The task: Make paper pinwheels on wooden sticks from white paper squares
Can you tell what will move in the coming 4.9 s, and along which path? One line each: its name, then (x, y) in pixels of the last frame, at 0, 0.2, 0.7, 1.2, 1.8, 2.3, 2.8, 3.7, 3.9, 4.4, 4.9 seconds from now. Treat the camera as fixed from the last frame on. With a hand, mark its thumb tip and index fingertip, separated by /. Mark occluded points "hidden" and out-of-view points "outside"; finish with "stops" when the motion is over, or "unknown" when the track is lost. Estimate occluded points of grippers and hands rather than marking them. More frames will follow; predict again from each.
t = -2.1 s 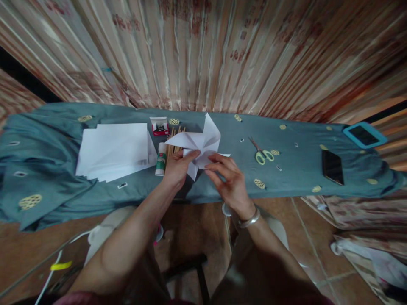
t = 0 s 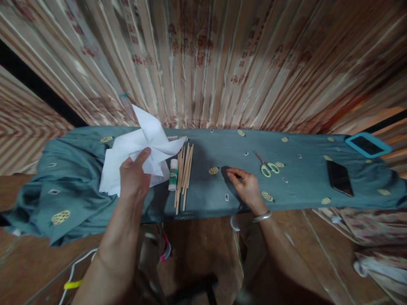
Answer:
white paper pinwheel: (151, 148) (128, 150) (114, 150) (117, 151) (119, 150) (130, 150) (150, 147) (144, 147) (138, 148) (160, 150) (196, 153)
small metal thumbtack: hidden hidden hidden hidden hidden hidden (203, 153) (194, 161) (188, 158) (199, 158) (213, 161)
left hand: (153, 148)/(147, 148) (131, 150)/(124, 149) (116, 152)/(109, 152) (118, 153)/(113, 151) (122, 152)/(117, 149) (132, 152)/(127, 147) (151, 151)/(145, 148) (147, 148)/(142, 146) (140, 149)/(134, 148) (159, 153)/(157, 155) (196, 156)/(196, 158)
right hand: (229, 174)/(225, 171) (216, 177)/(211, 176) (198, 168)/(193, 168) (173, 147)/(170, 147) (168, 147)/(165, 145) (170, 144)/(169, 144) (201, 153)/(206, 152) (195, 157)/(197, 158) (188, 155)/(191, 156) (199, 156)/(201, 156) (215, 162)/(216, 160)

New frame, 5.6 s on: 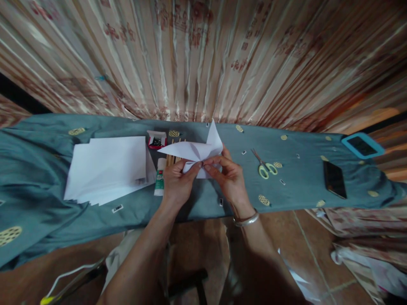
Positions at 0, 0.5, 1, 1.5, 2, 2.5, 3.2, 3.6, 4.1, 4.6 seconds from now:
left hand: (200, 163)/(200, 164) (199, 165)/(200, 164) (201, 165)/(201, 166) (199, 166)/(199, 168) (198, 168)/(197, 168) (195, 168)/(192, 171) (197, 169)/(196, 168) (197, 167)/(195, 164) (196, 167)/(193, 165) (195, 168)/(194, 167)
right hand: (205, 166)/(205, 165) (203, 167)/(205, 166) (205, 168)/(206, 165) (204, 168)/(204, 166) (200, 167)/(201, 167) (198, 167)/(207, 152) (200, 168)/(208, 150) (199, 167)/(207, 152) (200, 166)/(206, 155) (199, 166)/(205, 158)

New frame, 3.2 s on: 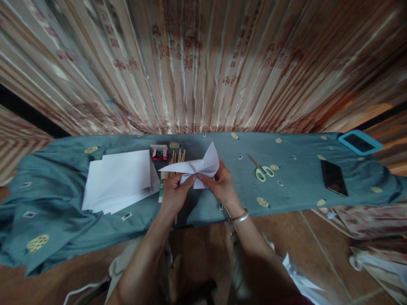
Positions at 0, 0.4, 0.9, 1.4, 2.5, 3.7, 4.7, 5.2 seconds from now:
white paper pinwheel: (196, 170) (194, 170) (195, 171) (196, 171) (196, 172) (234, 167) (238, 168) (220, 188)
small metal thumbtack: (196, 174) (195, 173) (196, 173) (196, 174) (196, 175) (234, 169) (239, 169) (221, 190)
wooden stick: hidden hidden hidden hidden hidden hidden (192, 177) (200, 192)
left hand: (195, 176)/(195, 176) (196, 175)/(194, 171) (194, 174)/(193, 173) (194, 175)/(193, 175) (195, 176)/(194, 174) (184, 172)/(185, 166) (194, 176)/(193, 174) (204, 183)/(204, 189)
right hand: (198, 175)/(205, 159) (197, 174)/(204, 160) (198, 173)/(203, 163) (197, 174)/(202, 165) (198, 175)/(201, 164) (234, 170)/(237, 165) (238, 171)/(238, 165) (223, 191)/(222, 179)

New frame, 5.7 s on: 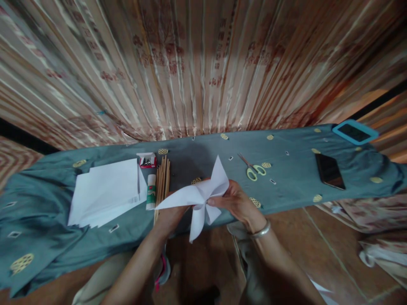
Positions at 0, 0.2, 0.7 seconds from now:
right hand: (207, 204)/(204, 189) (207, 203)/(204, 176) (217, 206)/(215, 177)

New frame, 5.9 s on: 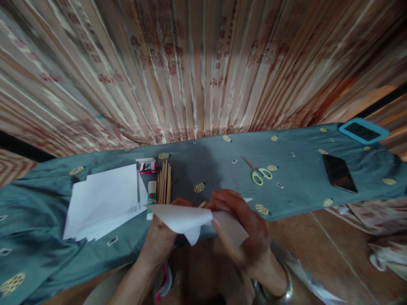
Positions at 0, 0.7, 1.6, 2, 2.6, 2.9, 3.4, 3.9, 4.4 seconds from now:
white paper pinwheel: (207, 220) (199, 199) (195, 204) (195, 204) (196, 206) (195, 207) (193, 208) stops
small metal thumbtack: hidden (200, 199) (196, 204) (196, 204) (198, 206) (196, 207) (193, 208) (191, 210) (191, 211)
right hand: (216, 217)/(213, 194) (201, 201)/(203, 191) (196, 206)/(196, 199) (197, 207)/(197, 199) (197, 208)/(197, 201) (196, 209)/(196, 203) (194, 210)/(195, 205) (192, 211)/(192, 207) (190, 212)/(192, 209)

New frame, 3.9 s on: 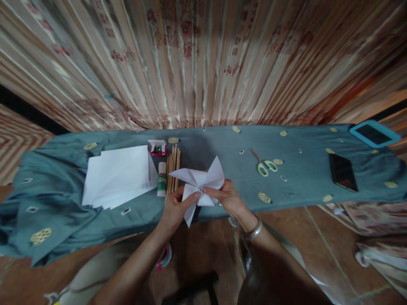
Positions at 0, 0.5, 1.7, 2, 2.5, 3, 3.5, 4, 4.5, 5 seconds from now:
white paper pinwheel: (200, 189) (199, 189) (204, 190) (207, 197) (198, 203) (196, 204) (195, 206) (203, 206) stops
small metal thumbtack: (201, 189) (200, 190) (206, 191) (209, 198) (201, 203) hidden hidden hidden hidden hidden
wooden stick: hidden hidden hidden (193, 230) (187, 246) (189, 248) (188, 254) (200, 251) stops
left hand: (201, 193)/(197, 194) (201, 193)/(197, 193) (200, 196)/(202, 198) (206, 211)/(203, 216) (199, 219)/(196, 231) (199, 222)/(197, 229) (197, 226)/(198, 230) (208, 224)/(204, 230) (208, 219)/(205, 229) (206, 220)/(205, 228)
right hand: (202, 189)/(201, 187) (200, 190)/(200, 189) (207, 193)/(208, 190) (209, 201)/(212, 199) (200, 212)/(201, 203) (198, 210)/(200, 202) (198, 213)/(203, 207) (205, 211)/(210, 207) (207, 210)/(213, 207) (208, 210)/(213, 206)

